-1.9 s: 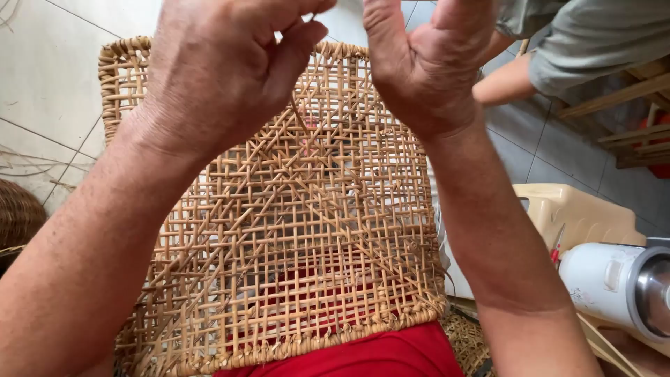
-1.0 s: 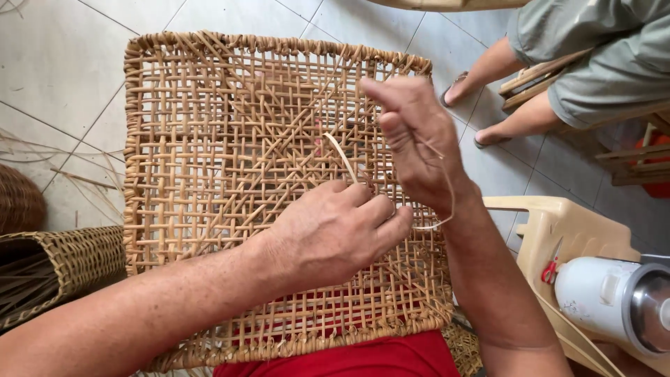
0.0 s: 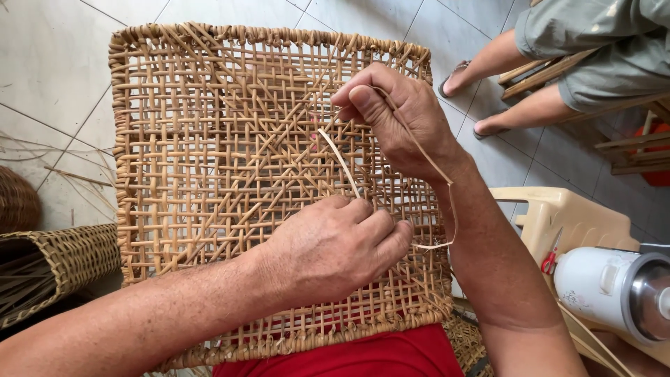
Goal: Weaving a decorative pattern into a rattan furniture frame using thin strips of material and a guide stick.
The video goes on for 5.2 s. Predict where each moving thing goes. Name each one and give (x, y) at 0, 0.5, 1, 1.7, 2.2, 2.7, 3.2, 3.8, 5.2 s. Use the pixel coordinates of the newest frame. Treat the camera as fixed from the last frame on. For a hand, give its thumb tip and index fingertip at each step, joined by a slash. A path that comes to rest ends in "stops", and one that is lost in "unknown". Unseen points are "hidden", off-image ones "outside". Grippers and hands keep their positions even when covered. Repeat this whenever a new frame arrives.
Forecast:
square woven rattan frame: (281, 191) (279, 191) (280, 187) (285, 190) (294, 175) (295, 163) (292, 161) (291, 159) (285, 192)
thin rattan strip: (450, 184) (418, 163) (444, 174) (429, 130) (124, 69) (152, 9) (139, 13) (231, 3) (335, 146)
left hand: (389, 244)/(403, 225) (386, 244)/(403, 221) (380, 246)/(400, 222) (320, 70)/(314, 70) (288, 81)/(264, 76) (280, 66)/(260, 70) (272, 56)/(252, 58) (291, 37)/(271, 57) (319, 50)/(291, 12)
right hand: (352, 89)/(336, 102) (323, 74)/(316, 89) (344, 82)/(329, 74) (394, 35)/(380, 18) (335, 95)/(323, 84) (337, 97)/(320, 86) (340, 95)/(322, 91) (335, 81)/(324, 68) (314, 93)/(329, 23)

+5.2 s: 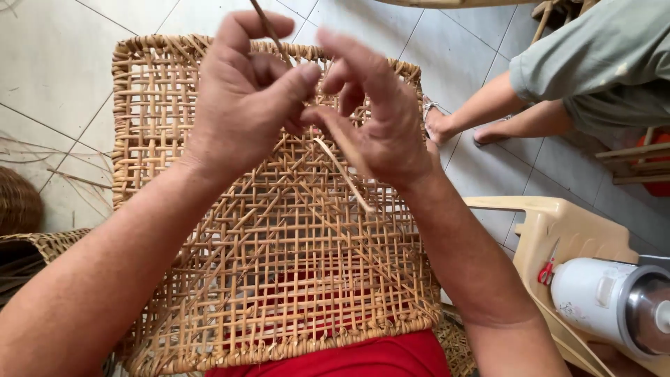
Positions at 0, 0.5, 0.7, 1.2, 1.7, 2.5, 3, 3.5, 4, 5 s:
thin rattan strip: (330, 157) (428, 157) (469, 175) (498, 175) (496, 182) (380, 167) (299, 207) (403, 153) (446, 164) (443, 157)
left hand: (316, 67)/(291, 31) (300, 47)/(293, 39) (308, 61)/(311, 52) (288, 67)/(313, 68) (298, 109)/(310, 83) (327, 222)/(362, 184) (326, 226)/(365, 196) stops
right hand: (311, 107)/(327, 43) (332, 130)/(326, 103) (353, 117)/(334, 112) (371, 110)/(349, 102) (370, 113)/(352, 113) (344, 122)/(331, 125) (275, 131)/(282, 135) (329, 107)/(323, 117) (357, 120)/(348, 127) (362, 124)/(351, 130)

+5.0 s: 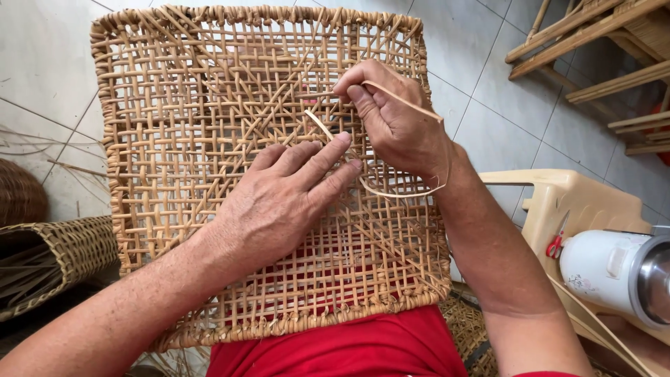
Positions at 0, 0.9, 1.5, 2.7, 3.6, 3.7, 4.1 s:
thin rattan strip: (441, 119) (321, 192) (416, 156) (337, 210) (449, 114) (455, 111) (450, 111)
left hand: (317, 202)/(355, 165) (324, 201)/(354, 174) (325, 208)/(359, 162) (327, 200)/(358, 170) (326, 204)/(360, 164) (331, 206)/(359, 163) (326, 186)/(346, 133)
right hand: (349, 87)/(338, 95) (288, 93)/(290, 98) (331, 89)/(324, 94) (299, 104)/(310, 105) (348, 79)/(338, 90) (355, 84)/(343, 96) (357, 82)/(346, 92)

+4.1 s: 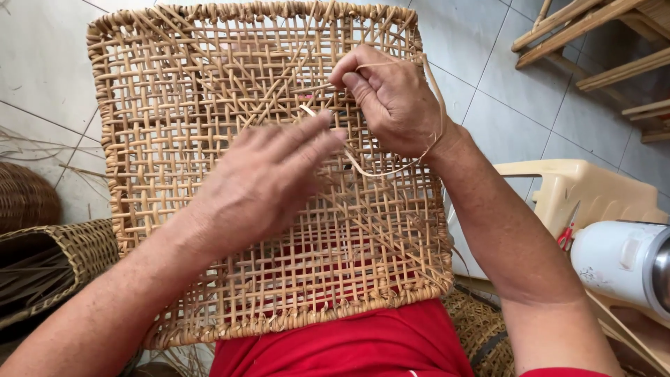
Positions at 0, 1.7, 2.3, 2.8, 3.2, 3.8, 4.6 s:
thin rattan strip: (440, 99) (338, 131) (322, 123) (278, 82) (206, 43) (194, 15) (178, 33)
left hand: (318, 180)/(336, 126) (124, 11)/outside (251, 33)/(247, 54) (212, 13)/(228, 37) (234, 55)/(242, 94) outside (250, 41)/(243, 62)
right hand: (345, 74)/(335, 85) (323, 95)/(307, 89) (300, 103)/(308, 107) (308, 109)/(311, 109) (311, 113)/(311, 109) (308, 99)/(311, 99) (308, 99)/(316, 110)

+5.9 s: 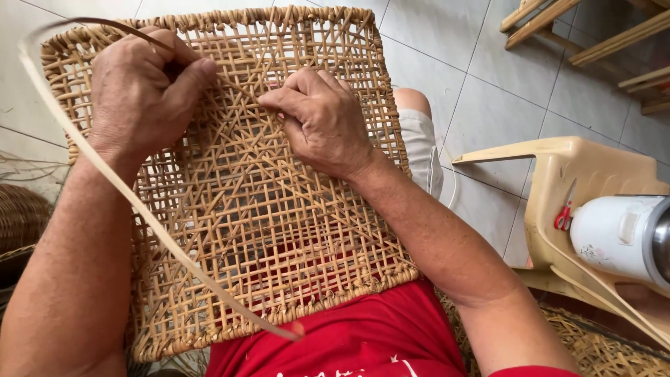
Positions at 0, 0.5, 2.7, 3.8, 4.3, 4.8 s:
square woven rattan frame: (244, 176) (246, 180) (209, 200) stops
thin rattan strip: (29, 58) (45, 49) (81, 52) (306, 82) (377, 98) (373, 113)
left hand: (214, 61)/(203, 74) (204, 52)/(197, 65) unknown
right hand: (283, 107)/(262, 94) (307, 95)/(286, 93) (191, 108)/(183, 109) (206, 66)/(193, 39) (216, 29)/(197, 8) (219, 22)/(196, 23)

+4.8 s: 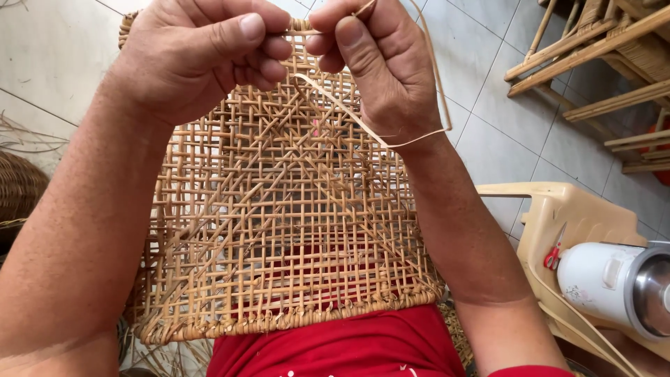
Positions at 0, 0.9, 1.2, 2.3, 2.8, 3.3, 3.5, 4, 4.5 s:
thin rattan strip: (448, 126) (422, 156) (419, 156) (417, 154) (414, 152) (422, 148) (441, 137) (467, 132) (479, 120)
left hand: (257, 25)/(282, 20) (314, 200)/(350, 157) (315, 202)/(348, 159) (322, 203)/(348, 161) (322, 203)/(348, 160) (318, 202)/(352, 158) (312, 204)/(360, 159) (311, 205)/(363, 165) (334, 216)/(359, 182)
right hand: (346, 22)/(318, 20) (353, 76)/(336, 75) (352, 77)/(334, 77) (349, 79)/(330, 83) (342, 81)/(326, 86) (355, 72)/(339, 72) (368, 63)/(353, 62) (417, 32)/(399, 23) (409, 35)/(391, 27)

